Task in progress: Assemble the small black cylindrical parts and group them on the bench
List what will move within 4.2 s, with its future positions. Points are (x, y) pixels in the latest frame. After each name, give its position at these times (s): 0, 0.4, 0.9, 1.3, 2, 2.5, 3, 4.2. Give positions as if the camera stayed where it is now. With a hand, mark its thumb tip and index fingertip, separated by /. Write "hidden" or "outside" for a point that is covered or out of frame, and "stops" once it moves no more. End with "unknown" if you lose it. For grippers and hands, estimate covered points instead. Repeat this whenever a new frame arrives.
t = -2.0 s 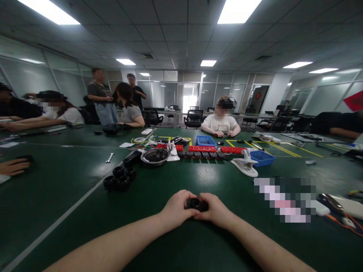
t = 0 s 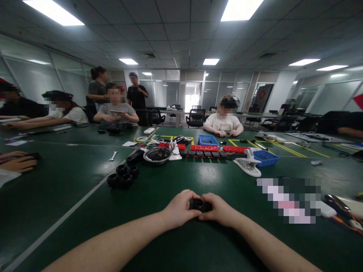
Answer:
right hand: (200, 218)/(202, 210) (196, 218)/(197, 204) (196, 213)/(202, 207) (201, 217)/(198, 208) (197, 218)/(200, 206) (197, 215)/(203, 209) (203, 217)/(199, 205) (193, 222)/(202, 206)

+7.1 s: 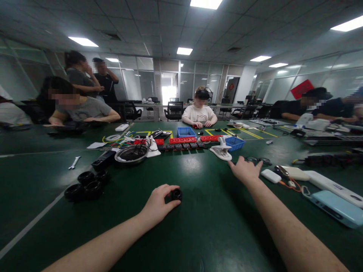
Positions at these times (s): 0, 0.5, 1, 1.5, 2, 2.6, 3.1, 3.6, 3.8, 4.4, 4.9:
right hand: (229, 161)/(239, 161) (185, 205)/(177, 195) (170, 202)/(179, 192) (176, 209)/(181, 199) (181, 211)/(178, 201) (177, 213)/(177, 195) (178, 209)/(182, 198) (180, 208)/(179, 199) (180, 211)/(182, 202) (183, 206)/(181, 200) (175, 207)/(178, 192)

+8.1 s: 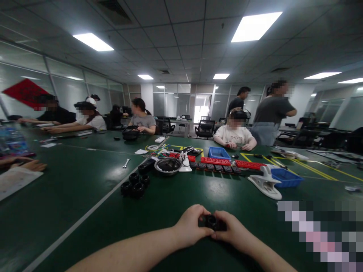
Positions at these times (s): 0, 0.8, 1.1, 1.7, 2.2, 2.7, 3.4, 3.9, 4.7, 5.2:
left hand: (212, 235)/(210, 220) (213, 234)/(209, 220) (214, 237)/(211, 215) (213, 230)/(209, 215) (212, 235)/(215, 218) (211, 230)/(213, 215) (211, 232)/(213, 216) (210, 230)/(209, 215) (213, 232)/(212, 216) (212, 231)/(217, 220)
right hand: (212, 235)/(214, 228) (209, 231)/(212, 226) (212, 239)/(207, 219) (208, 230)/(214, 226) (214, 237)/(215, 231) (212, 236)/(211, 224) (212, 236)/(207, 220) (210, 229)/(214, 229) stops

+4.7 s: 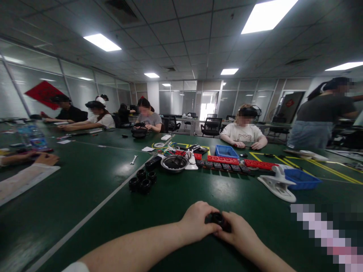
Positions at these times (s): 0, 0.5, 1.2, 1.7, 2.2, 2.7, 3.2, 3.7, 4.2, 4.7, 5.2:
left hand: (221, 232)/(220, 216) (220, 231)/(226, 221) (222, 231)/(225, 220) (221, 229)/(220, 218) (221, 230)/(219, 218) (222, 234)/(221, 218) (221, 233)/(222, 216) (221, 232)/(217, 216) (223, 240)/(222, 221) (220, 235)/(221, 217) (221, 236)/(217, 218)
right hand: (217, 231)/(222, 228) (223, 239)/(223, 231) (223, 240)/(224, 232) (216, 237)/(219, 221) (215, 232)/(223, 227) (221, 236)/(221, 230) (222, 236)/(215, 221) (218, 229)/(220, 227) (223, 241)/(221, 232) (221, 239)/(215, 220) (216, 233)/(220, 227)

